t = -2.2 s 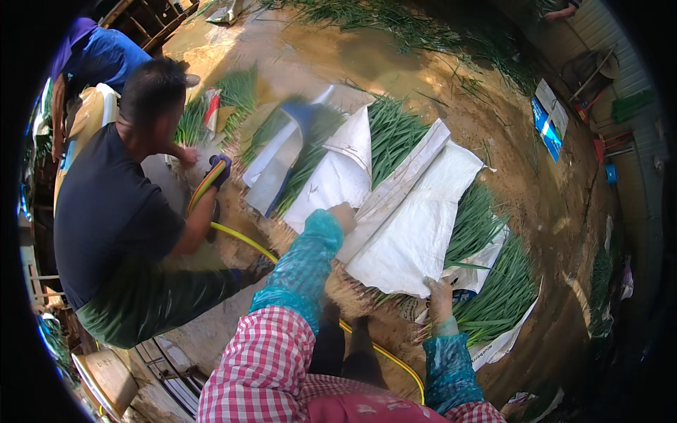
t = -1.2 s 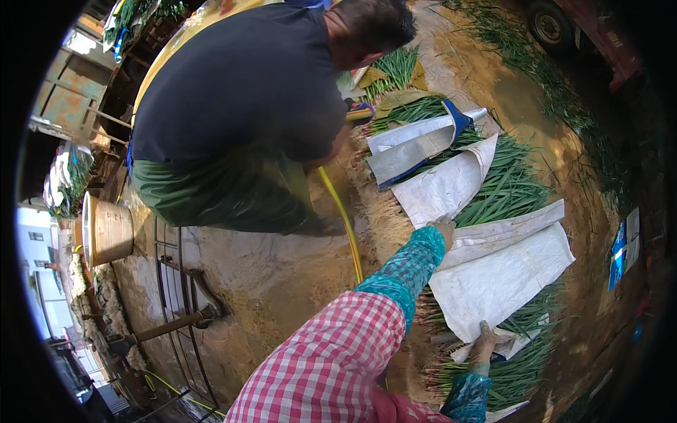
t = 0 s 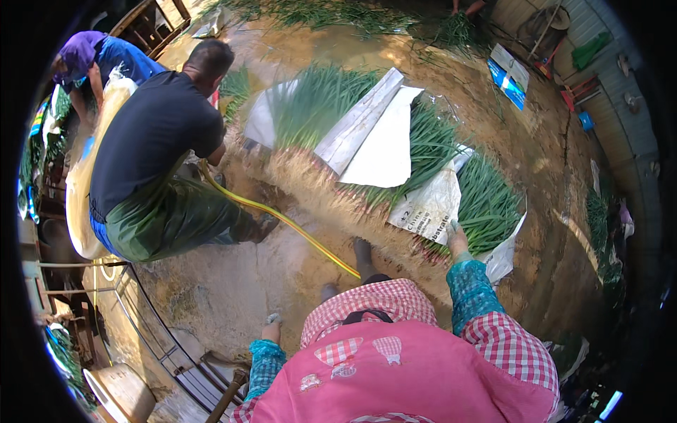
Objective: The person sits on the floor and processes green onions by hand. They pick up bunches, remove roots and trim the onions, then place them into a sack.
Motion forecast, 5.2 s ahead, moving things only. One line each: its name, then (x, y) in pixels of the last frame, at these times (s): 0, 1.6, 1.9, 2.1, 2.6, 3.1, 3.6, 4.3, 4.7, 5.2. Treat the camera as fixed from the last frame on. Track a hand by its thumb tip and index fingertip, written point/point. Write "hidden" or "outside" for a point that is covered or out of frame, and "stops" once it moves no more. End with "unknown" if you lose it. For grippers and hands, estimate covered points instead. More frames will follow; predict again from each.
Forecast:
left hand: (278, 321)/(277, 318) (486, 281)/(484, 279) (558, 292)/(557, 292) (562, 285)/(561, 286) (577, 275)/(575, 273) (592, 281)/(591, 280) (606, 283)/(604, 283) (602, 283)/(601, 284) (624, 269)/(623, 269) (633, 260)/(632, 260)
right hand: (446, 225)/(450, 220) (465, 394)/(462, 393) (473, 394)/(468, 394) (504, 372)/(500, 373) (560, 343)/(558, 343) (579, 339)/(577, 339) (591, 335)/(589, 335) (617, 312)/(615, 311) (605, 318)/(604, 318) (623, 286)/(622, 288)

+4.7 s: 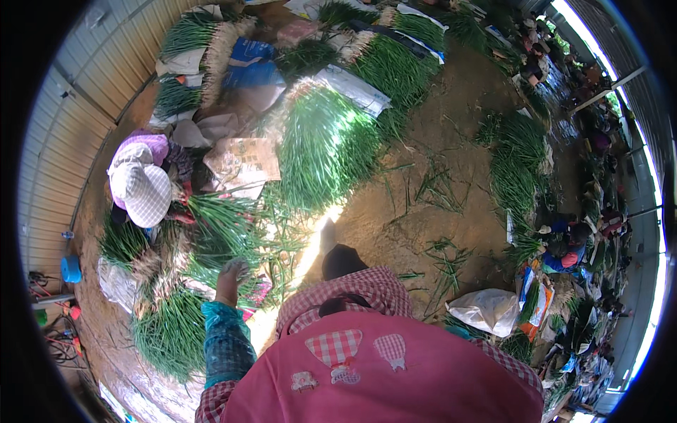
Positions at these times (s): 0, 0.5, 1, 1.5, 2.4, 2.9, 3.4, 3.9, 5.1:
large pile of green onions: (323, 143) (323, 143) (323, 143) (323, 143) (323, 143) (313, 137) (305, 153) (314, 160) (313, 156)
left hand: (236, 267)/(241, 262) (208, 141)/(216, 140) (206, 74)/(213, 77) (257, 5)/(260, 8) (348, 22)/(346, 27) (325, 73)/(322, 77) (330, 98)/(330, 102) (320, 92)/(320, 99) (347, 90)/(345, 92)
right hand: (422, 318)/(419, 322) (358, 135)/(361, 142) (325, 127)/(329, 136) (278, 115)/(274, 122) (286, 72)/(279, 81) (319, 108)/(333, 116) (308, 123)/(320, 129) stops

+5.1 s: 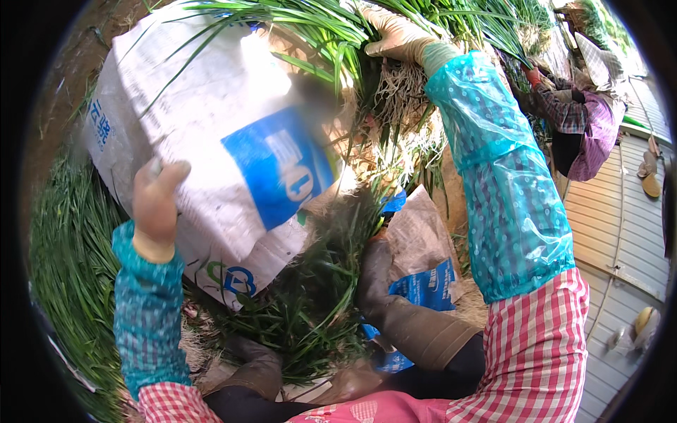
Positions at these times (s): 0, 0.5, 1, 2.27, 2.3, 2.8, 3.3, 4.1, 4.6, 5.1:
white sack with blue and green print: (217, 132) (156, 219) (128, 209) (53, 272) stops
large pile of green onions: (344, 26) (343, 22) outside (360, 11) (364, 13) (327, 18) (317, 15) (324, 12) (316, 10) (324, 17)
thick bunch of green onions: hidden hidden hidden (198, 89) (198, 89) (199, 123) (170, 141) (160, 136) (148, 141) (72, 135)
left hand: (181, 164)/(190, 161) (72, 332)/(77, 296) unknown
right hand: (366, 51)/(340, 4) (355, 63)/(338, 19) (325, 65)/(308, 21) (351, 72)/(339, 41) (352, 70)/(335, 38) (356, 68)/(336, 31) (353, 68)/(336, 30) (341, 66)/(325, 29) (345, 60)/(326, 25) (333, 89)/(317, 66)

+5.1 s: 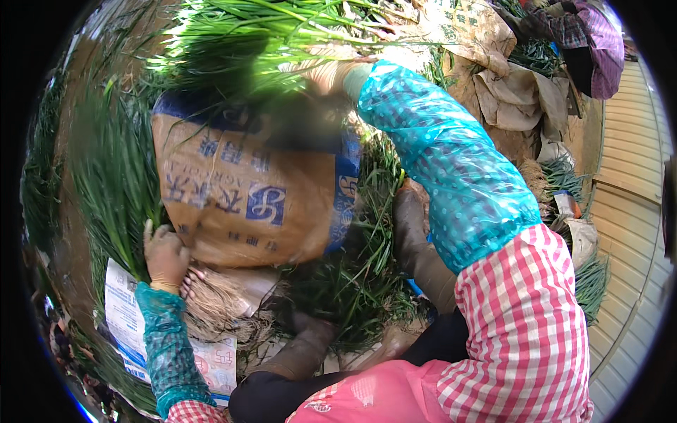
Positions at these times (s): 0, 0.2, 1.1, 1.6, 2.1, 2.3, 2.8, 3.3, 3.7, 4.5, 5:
brown sack with blue print: (254, 185) (252, 175) (247, 194) (243, 204) (235, 210) (231, 210) (253, 209) (243, 196) (246, 204) (210, 163) (273, 90)
large pile of green onions: (275, 42) (288, 34) (278, 55) (262, 73) (272, 76) (282, 75) (271, 87) (263, 88) (259, 83) outside outside
thick bunch of green onions: (137, 211) (135, 207) (137, 227) (120, 219) (114, 210) (113, 202) (135, 227) stops
left hand: (183, 242)/(183, 234) (173, 225)/(175, 214) (165, 274)/(164, 249) (158, 289)/(150, 263) (146, 287)/(133, 266) (151, 288)/(128, 260) (295, 151)/(298, 134) (318, 167)/(310, 164) (308, 215)/(302, 206) (306, 310)/(299, 297) (246, 390)/(232, 371)
right hand: (310, 96)/(290, 83) (307, 128)/(293, 117) (332, 47)/(334, 43) (306, 49)/(306, 47) (300, 125)/(294, 112) (298, 127)/(296, 114) (324, 85)/(303, 75) (331, 61)/(299, 55) (324, 73)/(297, 64) (268, 216)/(275, 176) outside

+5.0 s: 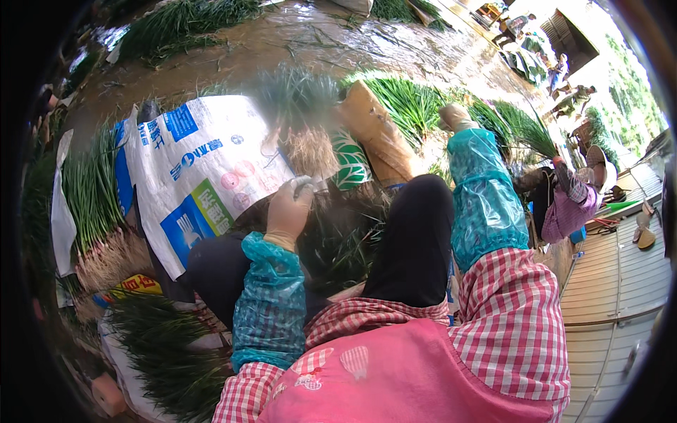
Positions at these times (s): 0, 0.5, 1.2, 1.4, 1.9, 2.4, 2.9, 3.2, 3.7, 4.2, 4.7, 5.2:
thick bunch of green onions: (298, 122) (298, 122) (308, 113) (316, 119) (318, 137) (325, 129) stops
small handful of green onions: hidden hidden hidden hidden hidden (309, 179) (306, 172) (285, 163) (282, 175) (291, 170) (275, 169) (282, 177)
left hand: (308, 188)/(304, 181) (274, 142)/(258, 136) (310, 145)/(285, 142) (330, 170)/(311, 163) (308, 203)/(306, 199) (310, 202)/(320, 215) (306, 197)/(315, 209) (292, 194)/(302, 209) (294, 197)/(297, 199) (295, 192)/(304, 199) (294, 196)/(298, 202) (304, 198)/(306, 202)
right hand: (438, 112)/(439, 119) (333, 139)/(331, 143) (322, 135)/(312, 137) (343, 154)/(335, 154) (317, 200)/(328, 198) (318, 196)/(320, 204) (311, 181)/(303, 193) (309, 233)/(320, 238) (303, 211)/(306, 206) (297, 185)/(289, 191) (315, 218)/(326, 216) (311, 184)/(312, 197)

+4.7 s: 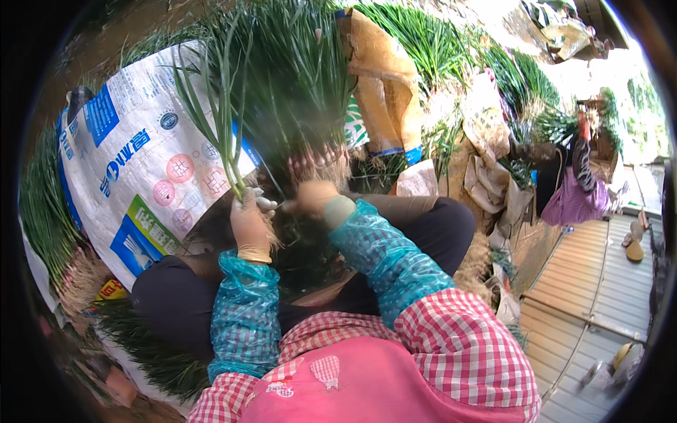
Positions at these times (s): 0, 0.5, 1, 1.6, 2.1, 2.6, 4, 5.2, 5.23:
small handful of green onions: (228, 148) (241, 154) (261, 150) (247, 152) (263, 143) (208, 149) (205, 156) (233, 166) (230, 169)
left hand: (255, 186)/(262, 191) (271, 183)/(275, 185) (263, 182)/(274, 191) (276, 187)/(282, 183) (293, 187)/(299, 189) (247, 174)/(253, 165) (246, 182)/(251, 177) (261, 202)/(273, 201) (262, 202)/(273, 200)
right hand: (289, 199)/(303, 191) (279, 162)/(283, 174) (288, 150)/(283, 164) (305, 166)/(315, 166) (302, 164)/(310, 167) (439, 70)/(457, 68) (276, 152)/(282, 150) (288, 157)/(295, 164) (297, 153)/(304, 161)

